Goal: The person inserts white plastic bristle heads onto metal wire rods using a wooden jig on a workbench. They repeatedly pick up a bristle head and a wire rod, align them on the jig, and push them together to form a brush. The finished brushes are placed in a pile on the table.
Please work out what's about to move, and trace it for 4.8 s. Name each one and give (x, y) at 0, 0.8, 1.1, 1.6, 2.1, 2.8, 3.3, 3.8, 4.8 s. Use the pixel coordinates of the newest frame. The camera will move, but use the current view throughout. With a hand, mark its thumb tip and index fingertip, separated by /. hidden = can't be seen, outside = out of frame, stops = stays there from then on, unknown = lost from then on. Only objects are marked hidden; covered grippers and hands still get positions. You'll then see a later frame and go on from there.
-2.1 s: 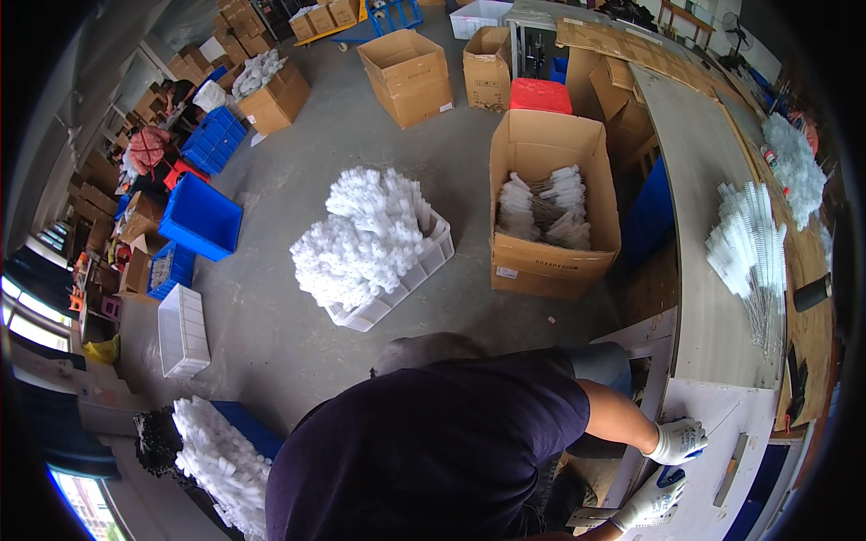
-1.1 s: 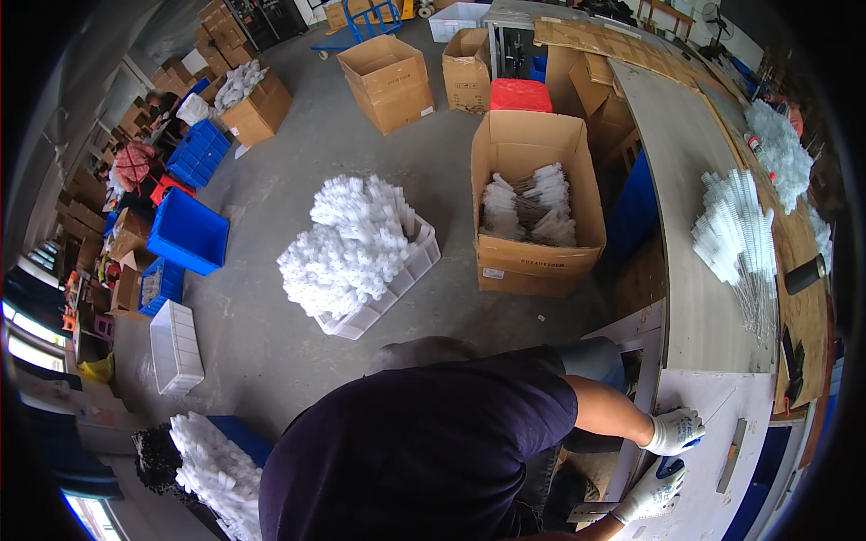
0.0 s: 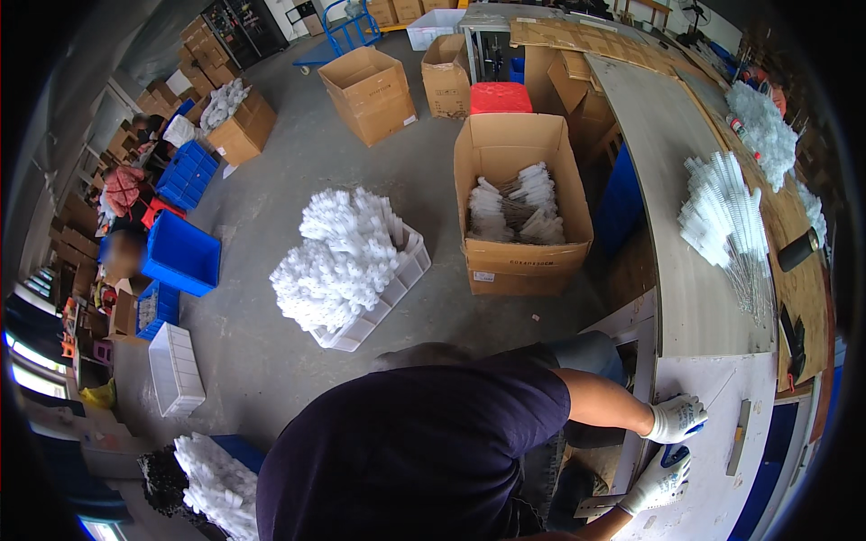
white bristle brush with wire handle: (700, 414) (701, 416) (699, 417) (700, 419) (697, 421) (694, 425) (697, 422) (692, 420) (702, 456)
left hand: (695, 432)/(696, 423) (693, 432)/(694, 424) (693, 431)/(695, 423) (694, 431)/(694, 423) (693, 430)/(695, 422) (694, 430)/(697, 420) (693, 430)/(704, 415) (695, 419)/(693, 408) (705, 454)/(704, 461)
right hand: (672, 446)/(680, 455) (670, 446)/(682, 457) (669, 448)/(683, 455) (668, 450)/(682, 457) (666, 449)/(681, 456) (665, 449)/(678, 455) (659, 449)/(669, 456) (657, 444)/(665, 454) (640, 462)/(663, 461)

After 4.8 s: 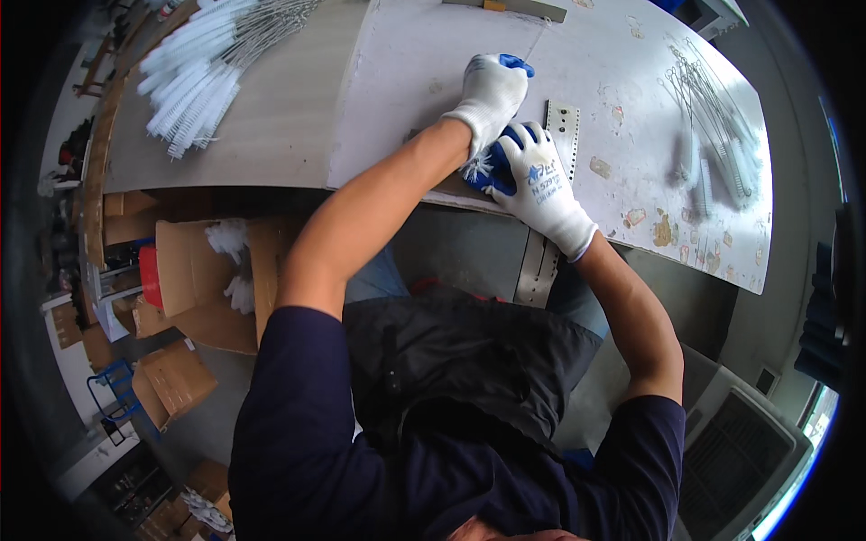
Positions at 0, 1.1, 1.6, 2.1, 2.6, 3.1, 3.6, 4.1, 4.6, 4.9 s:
white bristle brush with wire handle: (513, 78) (443, 97) (636, 101) hidden hidden hidden hidden hidden hidden hidden
white bristle brush with wire handle: hidden hidden hidden hidden hidden (218, 93) (403, 71) (477, 69) (480, 69) (485, 61)
left hand: (513, 70)/(527, 70) (453, 86)/(463, 80) (459, 97)/(456, 81) (470, 93)/(464, 80) (257, 71)/(250, 53) (232, 73)/(230, 69) (404, 62)/(419, 55) (471, 49)/(490, 39) (479, 52)/(499, 42) (486, 55)/(503, 46)
right hand: (494, 188)/(502, 150) (466, 157)/(484, 140) (641, 162)/(657, 168) (636, 159)/(655, 134) (502, 155)/(510, 130) (498, 154)/(510, 131) (494, 154)/(501, 133) (489, 173)/(496, 140) (489, 176)/(492, 122) (495, 166)/(476, 129)

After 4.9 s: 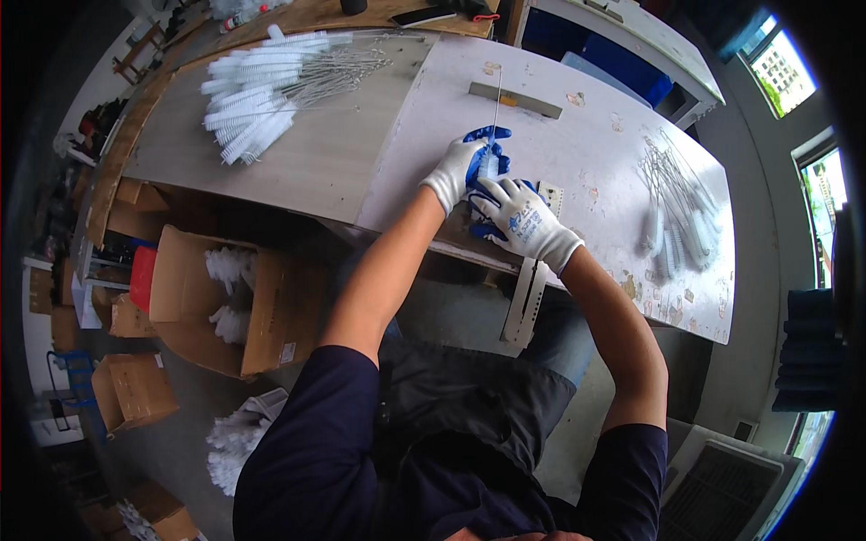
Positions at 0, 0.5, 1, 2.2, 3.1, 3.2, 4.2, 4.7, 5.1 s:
white bristle brush with wire handle: (491, 146) (525, 168) (478, 283) (442, 257) (452, 174) (461, 176) (484, 153) (662, 213) hidden
left hand: (492, 141)/(506, 134) (532, 158)/(537, 161) (487, 265)/(491, 258) (444, 255)/(446, 260) (447, 154)/(456, 144) (457, 153)/(467, 145) (432, 167)/(432, 155) (461, 170)/(453, 157) (343, 118)/(342, 101)
right hand: (490, 232)/(478, 200) (487, 235)/(485, 216) (487, 232)/(495, 233) (489, 250)/(503, 226) (478, 242)/(495, 231) (475, 242)/(491, 232) (492, 217)/(507, 209) (670, 242)/(692, 229) (520, 250)/(529, 215)

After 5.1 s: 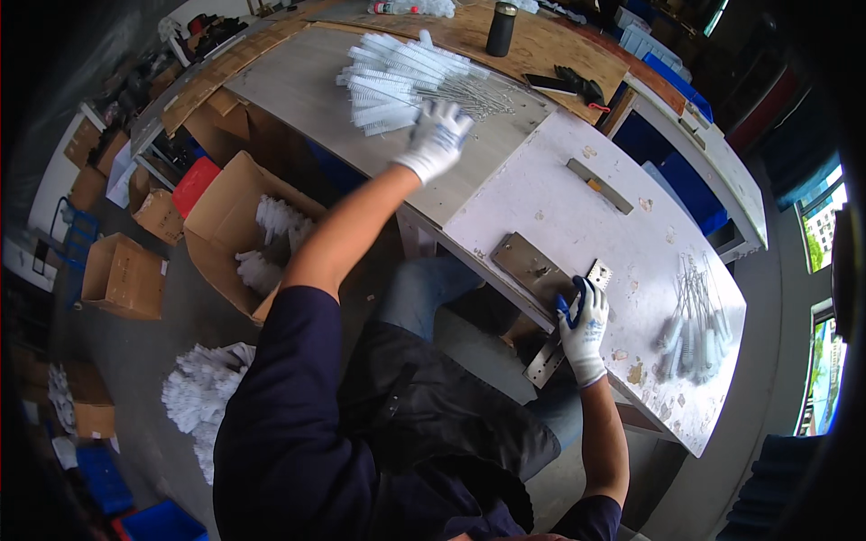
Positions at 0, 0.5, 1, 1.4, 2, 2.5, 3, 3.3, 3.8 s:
white bristle brush with wire handle: hidden (417, 92) (557, 200) (569, 209) (566, 220) (574, 222) (587, 243) (515, 269) (562, 355)
left hand: (462, 138)/(467, 124) (431, 107)/(444, 93) (566, 178)/(577, 178) (572, 200)/(585, 206) (571, 214)/(580, 216) (577, 221)/(585, 221) (592, 237)/(594, 240) (527, 259)/(531, 256) (554, 330)/(561, 334)
right hand: (563, 306)/(582, 279) (549, 300)/(566, 279) (544, 265)/(551, 259) (554, 262)/(553, 258) (565, 281)/(575, 262) (548, 282)/(547, 249) (540, 284)/(546, 274) (540, 280)/(548, 282) (550, 278)/(555, 284)

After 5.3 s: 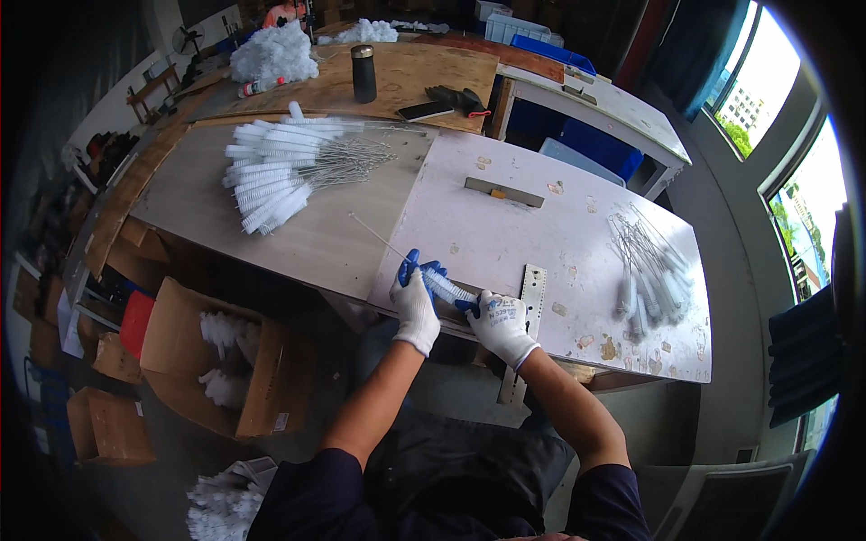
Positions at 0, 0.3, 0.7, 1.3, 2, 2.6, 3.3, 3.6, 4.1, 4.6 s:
white bristle brush with wire handle: (417, 268) (440, 256) (498, 256) (449, 249) (600, 258) hidden hidden hidden hidden hidden
white bristle brush with wire handle: hidden hidden hidden hidden hidden hidden (293, 210) (287, 163) (394, 227) (474, 244)
left hand: (417, 267)/(417, 251) (441, 247)/(445, 232) (503, 250)/(513, 250) (442, 265)/(438, 244) (450, 264)/(446, 248) (457, 263)/(452, 250) (299, 198)/(297, 189) (278, 166)/(275, 157) (396, 211)/(405, 206) (477, 227)/(485, 221)
right hand: (468, 310)/(484, 306) (473, 317)/(488, 307) (468, 322)/(483, 313) (463, 308)/(477, 300) (599, 303)/(611, 300) (502, 315)/(514, 272) (475, 312)/(488, 284) (472, 312)/(484, 283) (478, 309)/(477, 292) (479, 315)/(487, 291)

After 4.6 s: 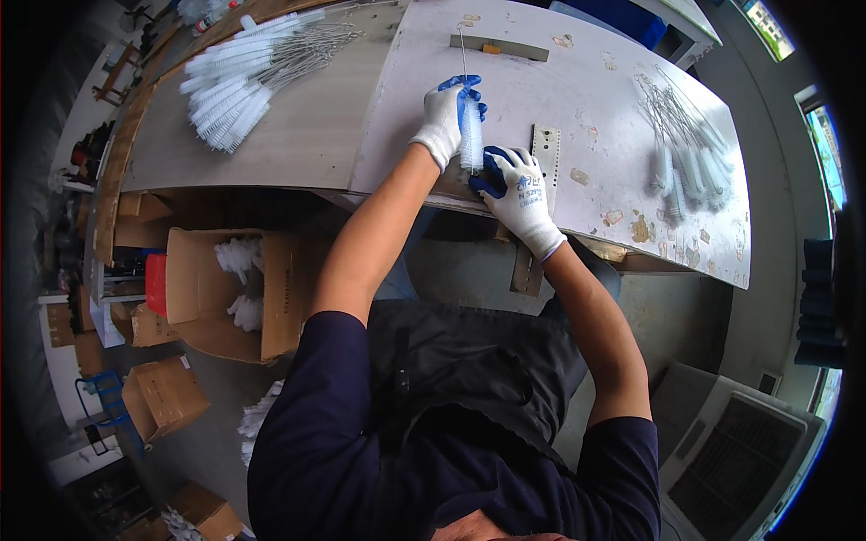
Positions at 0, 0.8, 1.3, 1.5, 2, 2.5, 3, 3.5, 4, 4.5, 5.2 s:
white bristle brush with wire handle: (468, 105) (477, 96) (483, 94) (512, 108) (454, 215) (512, 259) (444, 226) (402, 184) (425, 133) (496, 114) (491, 88)
left hand: (468, 86)/(477, 79) (473, 87)/(487, 78) (485, 90)/(498, 84) (513, 100)/(524, 99) (459, 197)/(466, 189) (503, 212)/(517, 219) (451, 215)/(458, 230) (397, 219)/(397, 197) (413, 107)/(416, 106) (499, 100)/(513, 102) (426, 111)/(421, 107)
right hand: (482, 185)/(488, 157) (481, 192)/(472, 150) (484, 177)/(477, 159) (487, 178)/(484, 163) (485, 180)/(493, 180) (482, 169)/(496, 176) (491, 202)/(502, 174) (468, 194)/(489, 179) (475, 186)/(488, 172) (481, 190)/(496, 177) (497, 157)/(510, 145)

